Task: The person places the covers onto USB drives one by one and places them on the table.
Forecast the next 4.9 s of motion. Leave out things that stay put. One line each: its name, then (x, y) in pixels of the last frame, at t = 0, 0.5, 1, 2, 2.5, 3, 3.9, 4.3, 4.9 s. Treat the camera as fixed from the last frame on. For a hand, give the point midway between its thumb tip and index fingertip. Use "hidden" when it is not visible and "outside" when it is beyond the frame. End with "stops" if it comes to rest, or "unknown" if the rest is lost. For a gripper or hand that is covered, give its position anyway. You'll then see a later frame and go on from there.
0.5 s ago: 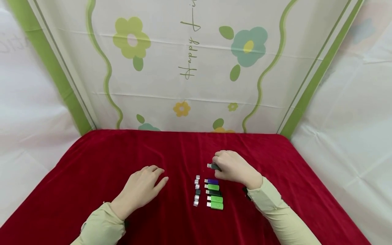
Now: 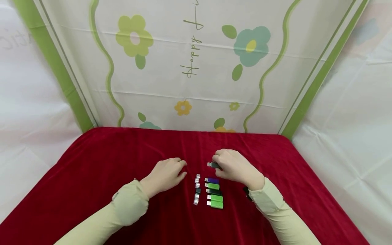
clear USB cap: (198, 176) hidden hidden hidden hidden hidden (183, 162) (187, 165) (189, 167)
left hand: (185, 172) (198, 175) (200, 179) (198, 177) (198, 176) unknown

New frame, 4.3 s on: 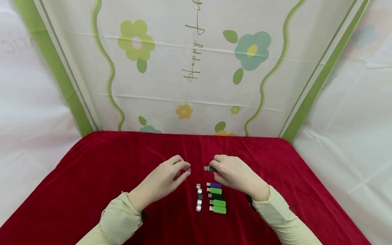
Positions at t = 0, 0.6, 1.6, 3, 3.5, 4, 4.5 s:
gray USB drive: (211, 169) (208, 171) (204, 174) (203, 176) (202, 178) (202, 177) (201, 174)
clear USB cap: (188, 169) (190, 171) (192, 174) (194, 176) (195, 178) (196, 178) (196, 175)
left hand: (189, 174) (190, 176) (192, 177) stops
right hand: (217, 172) (215, 174) (212, 178) (210, 179) (212, 181) (208, 180) (208, 176)

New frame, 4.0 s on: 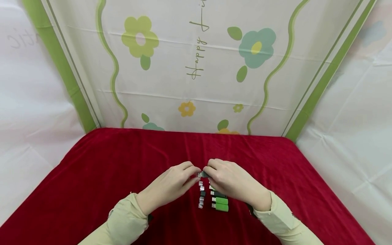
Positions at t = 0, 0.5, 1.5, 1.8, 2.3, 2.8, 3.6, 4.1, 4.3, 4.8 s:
gray USB drive: (205, 174) (204, 171) (204, 171) (204, 171) (203, 170) (203, 171) (202, 172) (202, 174) (206, 171) (216, 167)
clear USB cap: (199, 175) (199, 172) (199, 171) (199, 171) (198, 171) (198, 172) (197, 173) (198, 175) (201, 171) (211, 167)
right hand: (211, 177) (211, 173) (212, 172) (212, 172) (212, 172) (211, 172) (210, 174) (209, 176) (211, 174) (221, 170)

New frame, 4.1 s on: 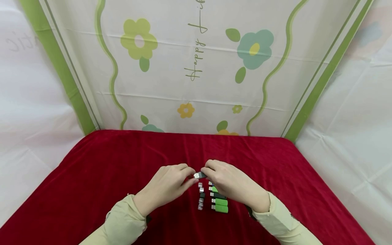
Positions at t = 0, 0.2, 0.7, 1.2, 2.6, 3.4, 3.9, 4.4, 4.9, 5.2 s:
gray USB drive: (202, 175) (205, 171) (215, 168) (212, 175) stops
clear USB cap: (197, 176) (200, 172) (211, 168) (208, 176) stops
left hand: (194, 180) (193, 180) (191, 183) (190, 185) (192, 188) stops
right hand: (208, 176) (210, 175) (220, 171) (217, 177) (217, 182) stops

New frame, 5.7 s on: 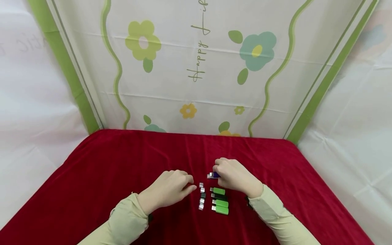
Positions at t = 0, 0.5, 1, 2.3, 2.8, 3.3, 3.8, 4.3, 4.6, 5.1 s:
clear USB cap: (202, 184) (202, 184) (200, 185) hidden hidden hidden (196, 171) (196, 169) (196, 170) (199, 171)
left hand: (193, 188) (198, 184) (198, 186) (199, 188) (199, 188) (197, 183) (197, 173) (198, 172) (198, 172) (200, 175)

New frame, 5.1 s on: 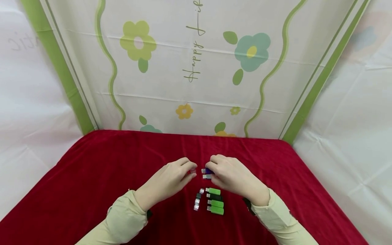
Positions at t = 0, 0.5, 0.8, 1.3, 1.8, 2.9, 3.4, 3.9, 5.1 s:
right hand: (214, 174) (211, 176) (208, 178) (206, 174) stops

